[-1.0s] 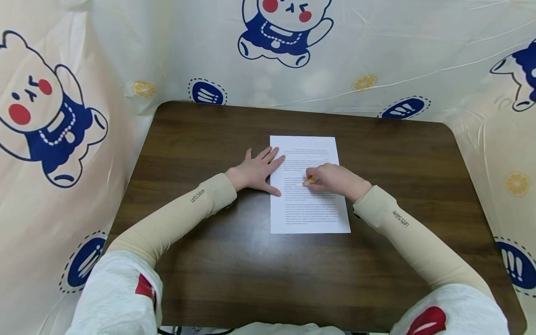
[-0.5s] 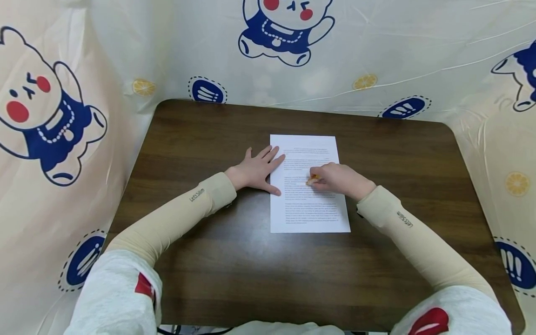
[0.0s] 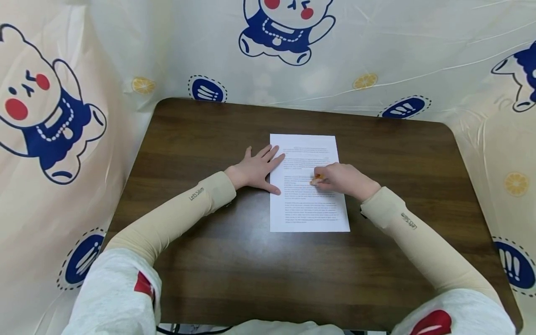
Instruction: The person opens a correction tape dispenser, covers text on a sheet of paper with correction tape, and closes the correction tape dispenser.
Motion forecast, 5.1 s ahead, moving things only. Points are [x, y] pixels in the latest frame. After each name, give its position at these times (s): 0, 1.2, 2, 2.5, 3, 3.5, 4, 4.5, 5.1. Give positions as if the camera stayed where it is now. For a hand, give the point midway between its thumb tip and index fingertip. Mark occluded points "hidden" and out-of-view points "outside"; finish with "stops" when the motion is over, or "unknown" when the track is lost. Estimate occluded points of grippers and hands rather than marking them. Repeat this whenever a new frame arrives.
orange correction tape dispenser: [318, 179] [328, 179] [334, 180] [338, 180] [341, 180] [344, 181] [345, 178] [324, 180] [299, 180]
right hand: [310, 186] [321, 184] [327, 186] [330, 186] [335, 186] [337, 186] [336, 184] [315, 186] [289, 184]

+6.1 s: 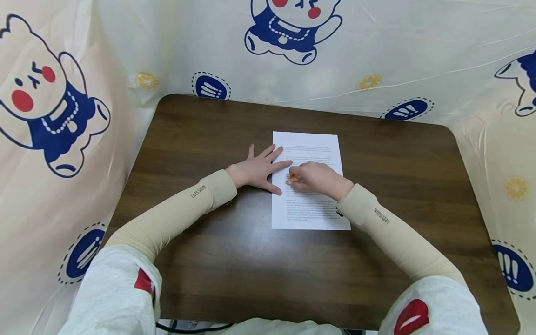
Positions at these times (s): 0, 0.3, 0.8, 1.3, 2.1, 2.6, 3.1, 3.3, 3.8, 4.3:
orange correction tape dispenser: [293, 178] [294, 178] [295, 177] [293, 177] [296, 178] [298, 178] [302, 178] [303, 178] [307, 179] [310, 179]
right hand: [284, 183] [285, 182] [287, 183] [285, 182] [288, 182] [291, 183] [295, 183] [296, 184] [298, 184] [300, 184]

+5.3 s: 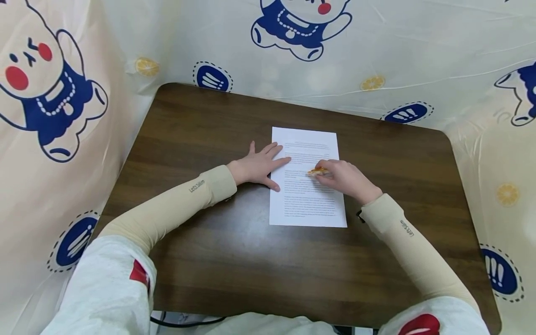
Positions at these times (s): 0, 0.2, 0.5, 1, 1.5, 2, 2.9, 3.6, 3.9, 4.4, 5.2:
orange correction tape dispenser: [318, 171] [315, 172] [312, 169] [295, 175] [291, 177] [293, 178] [296, 178] [301, 178] [303, 179] [309, 179] [315, 179]
right hand: [307, 175] [303, 175] [298, 173] [284, 178] [281, 181] [283, 182] [288, 182] [294, 184] [296, 184] [301, 185] [306, 186]

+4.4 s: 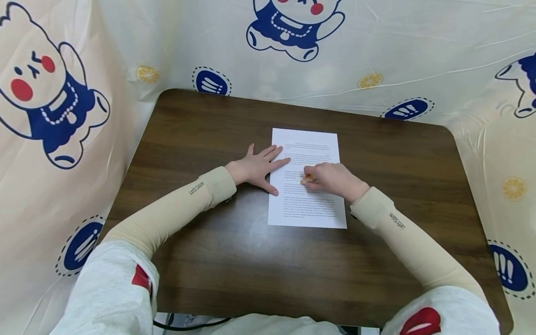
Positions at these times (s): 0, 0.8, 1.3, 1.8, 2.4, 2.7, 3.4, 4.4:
orange correction tape dispenser: [308, 179] [315, 179] [316, 180] [322, 180] [329, 180] [334, 181] [340, 182] [330, 184]
right hand: [301, 184] [306, 185] [308, 185] [315, 186] [323, 187] [327, 187] [332, 187] [325, 186]

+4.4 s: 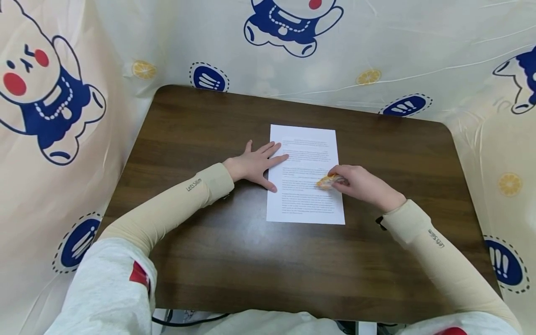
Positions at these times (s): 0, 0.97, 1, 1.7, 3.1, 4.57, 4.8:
orange correction tape dispenser: [328, 181] [296, 185] [296, 185] [288, 186] [287, 187] [298, 187] [299, 187]
right hand: [323, 182] [292, 187] [291, 187] [283, 188] [285, 190] [295, 192] [296, 192]

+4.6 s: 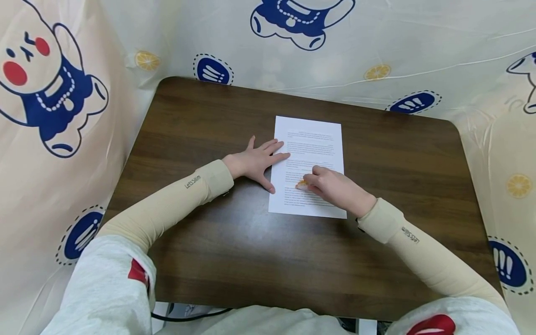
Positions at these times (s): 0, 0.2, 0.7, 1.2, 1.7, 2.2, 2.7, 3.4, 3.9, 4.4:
orange correction tape dispenser: [302, 184] [304, 184] [305, 185] [310, 185] [313, 185] [317, 186] [321, 186] [327, 186] [332, 187] [337, 187]
right hand: [299, 189] [301, 190] [303, 189] [307, 190] [311, 190] [315, 190] [319, 191] [325, 191] [330, 191] [335, 191]

